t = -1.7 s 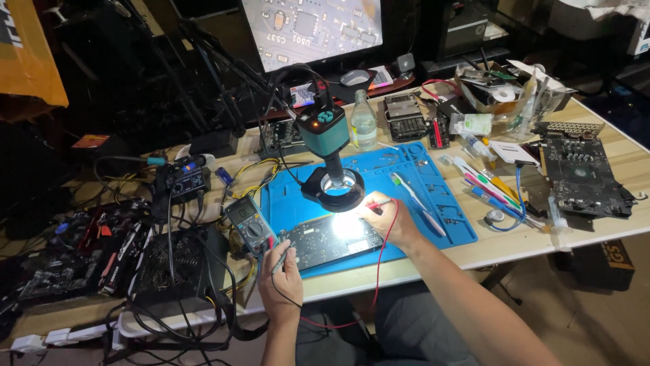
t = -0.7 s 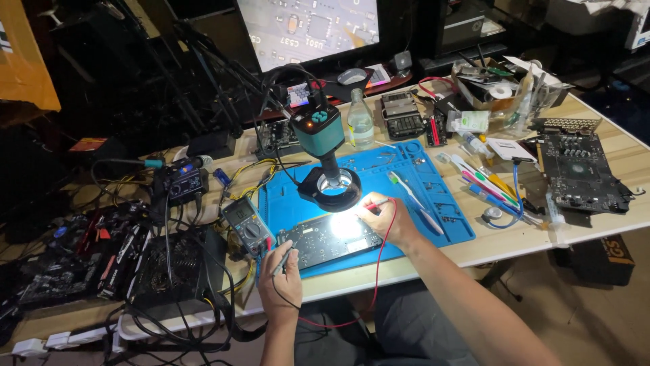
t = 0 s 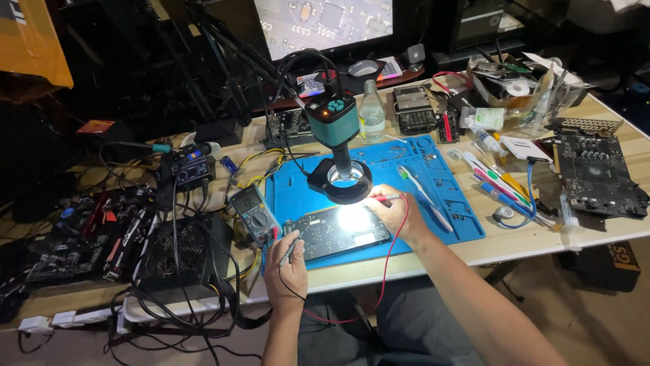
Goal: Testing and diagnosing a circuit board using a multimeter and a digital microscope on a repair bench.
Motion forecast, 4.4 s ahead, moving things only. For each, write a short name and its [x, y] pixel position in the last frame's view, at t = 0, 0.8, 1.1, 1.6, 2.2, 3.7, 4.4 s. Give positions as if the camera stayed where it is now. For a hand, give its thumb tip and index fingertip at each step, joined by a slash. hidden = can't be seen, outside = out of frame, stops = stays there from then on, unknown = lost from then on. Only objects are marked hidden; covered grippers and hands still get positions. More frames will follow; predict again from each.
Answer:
black multimeter probe: [288, 251] [304, 249] [340, 230] [266, 253] [271, 249] stops
left hand: [299, 243]/[297, 234] [314, 239]/[312, 227] [351, 226]/[346, 219] [281, 242]/[277, 238] [280, 236]/[276, 230] [282, 241]/[280, 237] [283, 242]/[280, 238]

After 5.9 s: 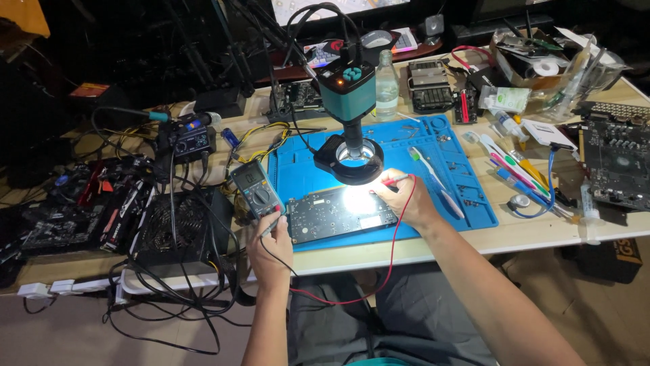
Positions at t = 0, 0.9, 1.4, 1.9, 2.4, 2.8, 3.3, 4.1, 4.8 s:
red multimeter probe: [392, 182] [393, 182] [393, 181] [394, 178] [416, 169] [431, 151] [415, 157] [383, 183] [383, 183]
black multimeter probe: [271, 226] [271, 226] [271, 225] [272, 227] [272, 231] [283, 228] [295, 221] [307, 220] [307, 220]
left hand: [281, 216]/[278, 212] [282, 214]/[278, 210] [285, 218]/[281, 214] [284, 218]/[280, 214] [281, 220]/[280, 211] [276, 224]/[280, 203] [306, 228]/[283, 202] [320, 234]/[300, 203] [286, 254]/[278, 251]
right hand: [373, 188]/[377, 190] [375, 188]/[379, 191] [374, 187]/[378, 190] [376, 178]/[375, 177] [407, 162]/[403, 157] [421, 163]/[414, 149] [394, 176]/[391, 162] [404, 167]/[404, 156] [408, 169]/[407, 157]

